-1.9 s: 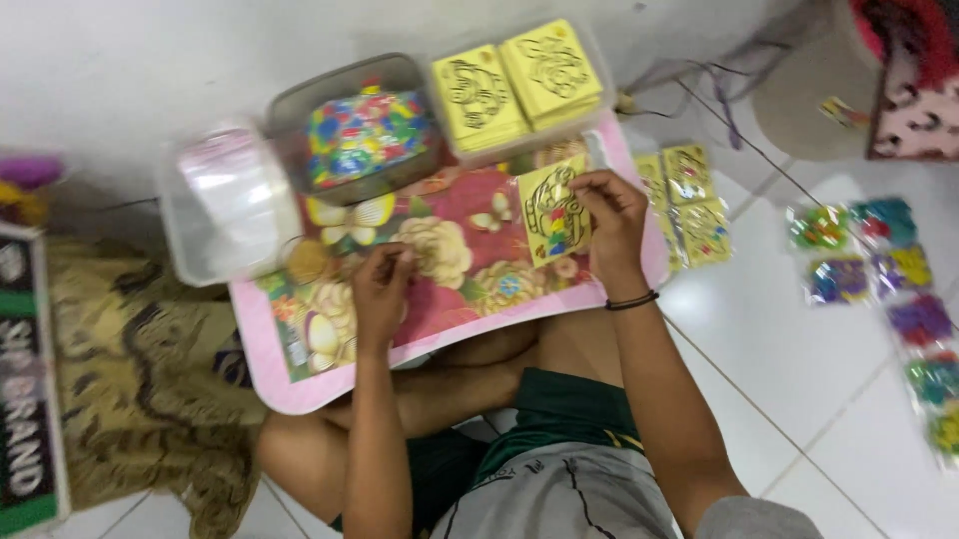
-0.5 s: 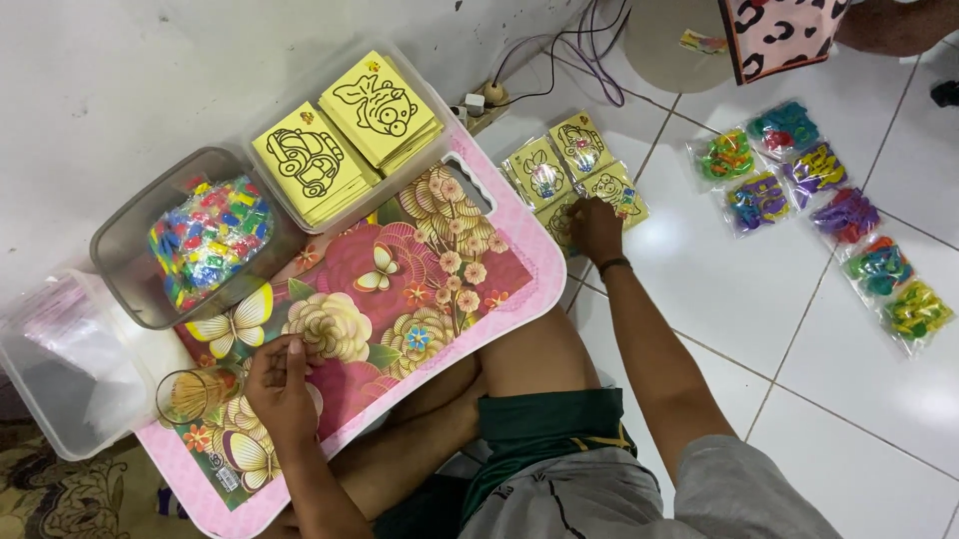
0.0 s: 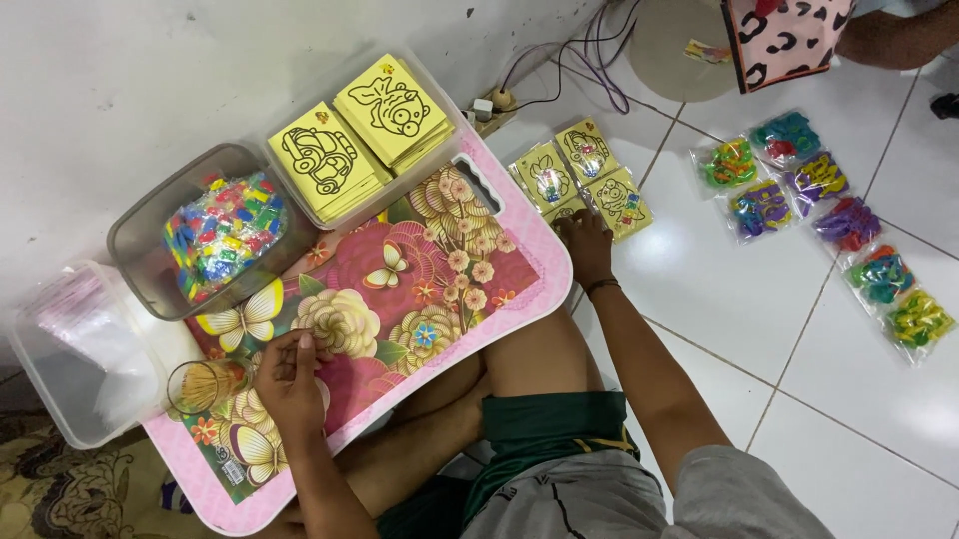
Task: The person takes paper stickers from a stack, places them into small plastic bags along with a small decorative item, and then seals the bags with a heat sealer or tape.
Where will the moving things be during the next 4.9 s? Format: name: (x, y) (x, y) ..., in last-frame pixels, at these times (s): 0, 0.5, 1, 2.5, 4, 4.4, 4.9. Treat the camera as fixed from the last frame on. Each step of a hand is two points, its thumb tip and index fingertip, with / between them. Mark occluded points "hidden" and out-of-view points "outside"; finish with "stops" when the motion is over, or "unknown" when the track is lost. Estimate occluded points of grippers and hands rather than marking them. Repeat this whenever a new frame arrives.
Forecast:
small clear plastic bag: hidden hidden hidden (46, 370) (320, 379) (325, 370) (328, 361)
left hand: (307, 340)/(309, 333) (307, 334)/(313, 328) (307, 341)/(314, 335) (285, 353)/(289, 346) (300, 360)/(309, 349) (306, 360)/(318, 357) (317, 361)/(321, 365)
right hand: (556, 236)/(561, 224) (579, 213)/(581, 193) (438, 189)/(427, 170) (54, 364)/(69, 361) (325, 342)/(305, 269) (337, 336)/(320, 273) (340, 332)/(323, 273)

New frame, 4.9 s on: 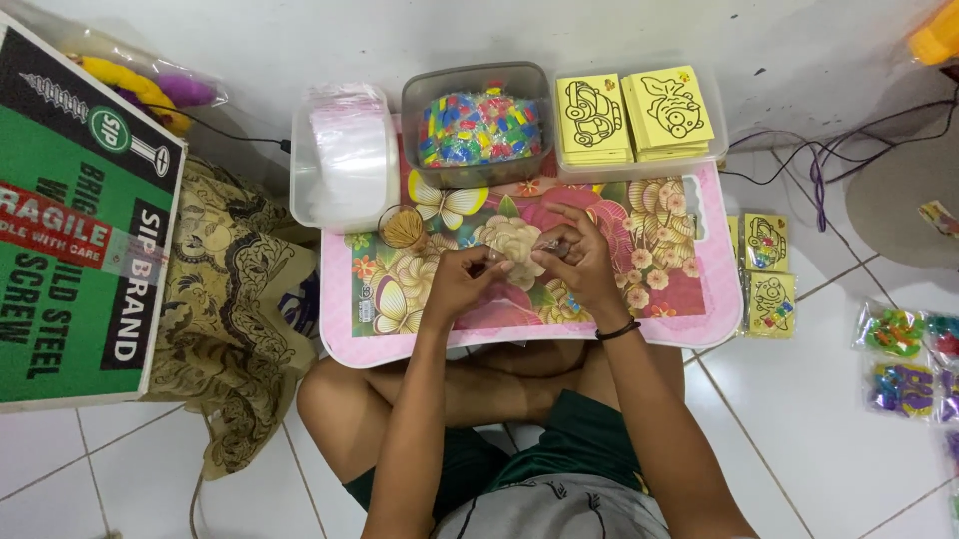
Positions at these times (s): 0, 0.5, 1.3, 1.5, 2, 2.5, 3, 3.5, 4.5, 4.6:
small clear plastic bag: (512, 273) (514, 269) (516, 265) (519, 262) (527, 264) (531, 253) (528, 253) (522, 260) (530, 275) (530, 276)
yellow fish sticker card: (668, 106) (668, 106) (668, 106) (668, 106) (669, 103) (667, 107) (654, 163) (609, 190) (572, 243) (568, 251)
right hand: (535, 256)/(551, 203) (546, 242)/(554, 217) (546, 251)/(534, 255) (553, 241)/(545, 257) (674, 133)/(675, 113) (677, 136)/(672, 115) (714, 155)/(701, 152) (636, 221)/(666, 196) (610, 241)/(613, 210) (603, 242)/(601, 217)

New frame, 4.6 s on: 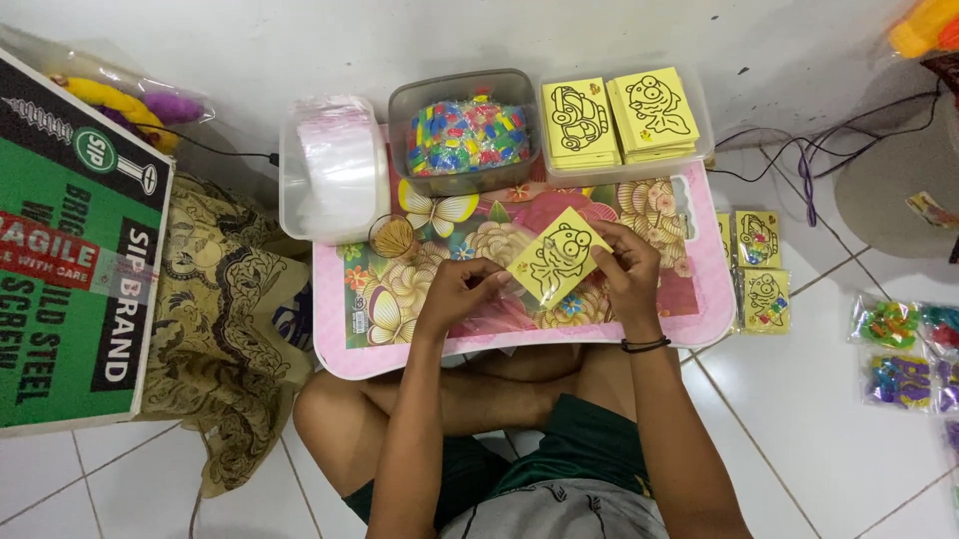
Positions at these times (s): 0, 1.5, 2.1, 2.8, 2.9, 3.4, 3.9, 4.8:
small clear plastic bag: (520, 284) (512, 289) (510, 289) (526, 243) (526, 240) (528, 236) (520, 242) (503, 236)
yellow fish sticker card: (559, 258) (533, 264) (513, 280) (524, 243) (520, 242) (515, 240) (496, 251) (483, 246)
left hand: (507, 278)/(509, 285) (506, 282)/(500, 288) (506, 281)/(503, 283) (494, 264)/(491, 276) (498, 266)/(493, 279) (499, 262)/(491, 279) (485, 255)/(484, 271) (463, 244)/(472, 249)
right hand: (591, 248)/(589, 223) (566, 259)/(567, 236) (544, 283)/(538, 252) (563, 233)/(565, 210) (560, 233)/(563, 210) (555, 232)/(561, 216) (554, 241)/(547, 240) (570, 156)/(566, 150)

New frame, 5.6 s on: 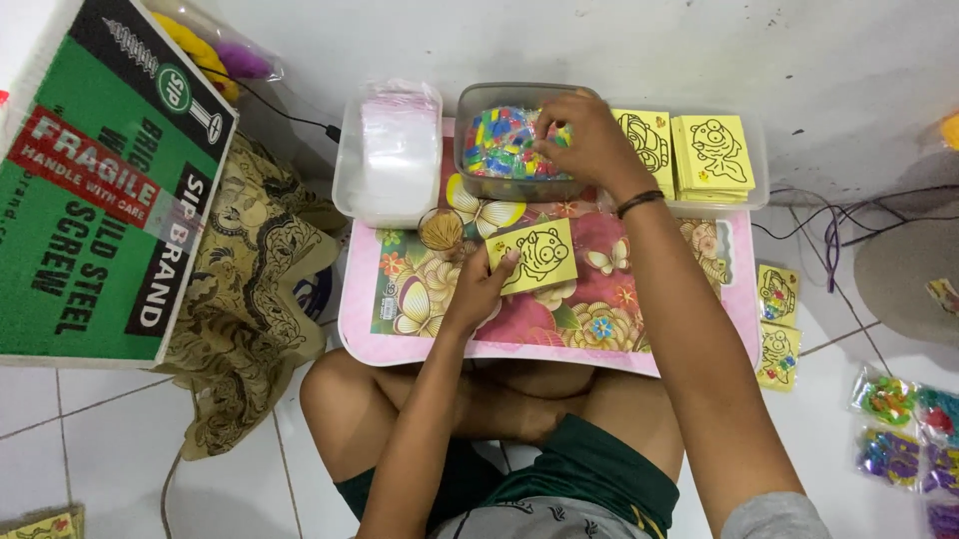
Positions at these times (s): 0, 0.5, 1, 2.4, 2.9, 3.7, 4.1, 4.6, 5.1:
small clear plastic bag: (550, 253) (549, 254) (548, 254) (558, 274) (559, 283) (562, 279) (562, 284) stops
yellow fish sticker card: (532, 256) (530, 257) (527, 256) (538, 276) (540, 280) stops
small sachet of colorful pieces: (551, 138) (600, 152) (632, 213) (552, 265) (539, 274) (532, 269) stops
left hand: (515, 255)/(519, 255) (510, 251)/(517, 256) (506, 251)/(512, 256) (520, 266)/(524, 271) (530, 275)/(525, 280) (534, 275)/(527, 282) (535, 280)/(528, 285) stops
right hand: (536, 147)/(547, 142) (609, 152)/(612, 148) (655, 217)/(655, 213) (563, 267)/(588, 228) (557, 273)/(566, 276) (560, 266)/(559, 253) (554, 277)/(552, 261) (561, 276)/(559, 264) (552, 269)/(552, 259)

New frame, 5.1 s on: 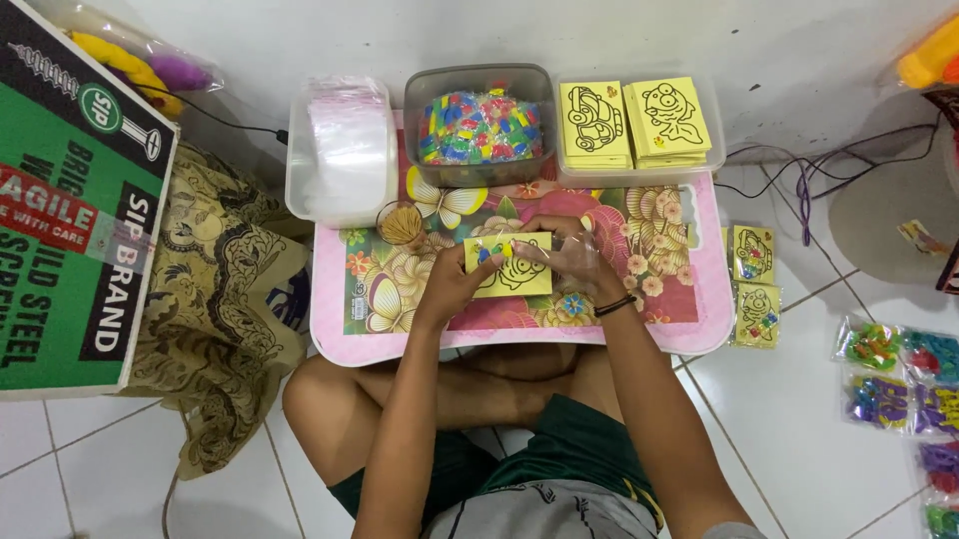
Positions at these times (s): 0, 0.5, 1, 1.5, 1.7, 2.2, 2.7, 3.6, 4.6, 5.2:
small clear plastic bag: (529, 265) (531, 267) (531, 266) (530, 268) (530, 268) (530, 265) (528, 265) (506, 228) (493, 253) (489, 252)
yellow fish sticker card: (508, 265) (510, 268) (509, 266) (508, 268) (508, 268) (509, 266) (508, 266) (486, 234) (486, 257) (484, 255)
small sachet of colorful pieces: (490, 256) (487, 255) (485, 256) (483, 256) (481, 254) (486, 252) (486, 252) (462, 228) hidden hidden
left hand: (503, 261)/(496, 270) (499, 257)/(492, 276) (497, 254)/(490, 278) (501, 258)/(493, 276) (500, 258)/(490, 276) (500, 255)/(491, 276) (498, 253)/(489, 273) (465, 228)/(470, 243) (463, 240)/(472, 242) (464, 242)/(474, 247)
right hand: (513, 248)/(514, 238) (514, 257)/(514, 244) (514, 254)/(515, 242) (511, 255)/(513, 242) (510, 256)/(515, 250) (513, 251)/(514, 246) (517, 250)/(519, 239) (600, 179)/(591, 179) (431, 201)/(420, 218) (415, 211)/(411, 209)

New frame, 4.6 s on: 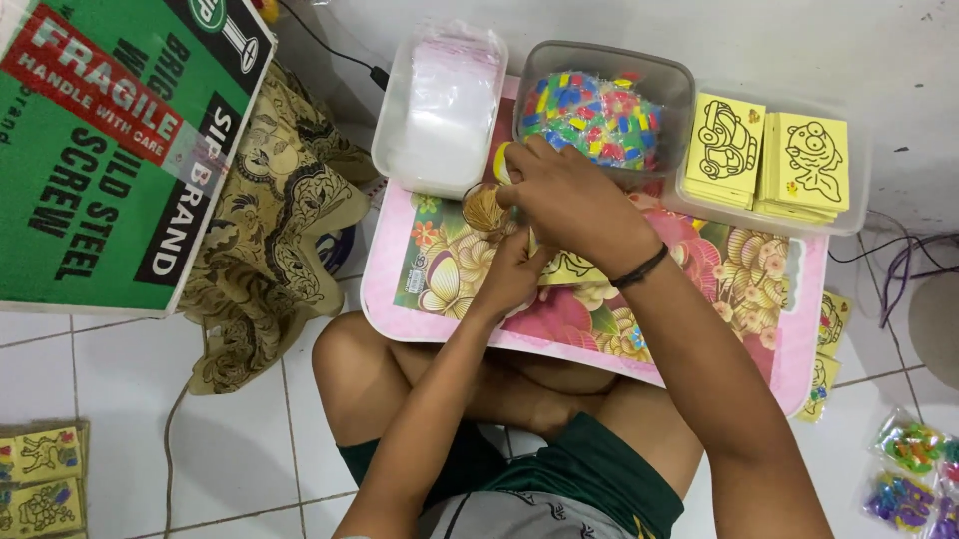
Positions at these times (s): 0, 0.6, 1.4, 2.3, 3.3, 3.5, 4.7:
small clear plastic bag: (575, 266) (575, 267) (608, 251) stops
yellow fish sticker card: (566, 268) (569, 268) (584, 251) (586, 263) (587, 260) stops
wooden toothpick: hidden (490, 198) (714, 252) (659, 252) (663, 264) (661, 263) (654, 253)
left hand: (547, 243)/(557, 248) (552, 249)/(561, 256) (563, 235)/(560, 251) (582, 255)/(571, 256) (586, 266)/(572, 255) stops
right hand: (536, 198)/(517, 212) (512, 201)/(509, 198) (725, 261)/(722, 253) (623, 278)/(643, 262) (631, 277)/(637, 266) (629, 276)/(639, 268) (688, 266)/(655, 294)

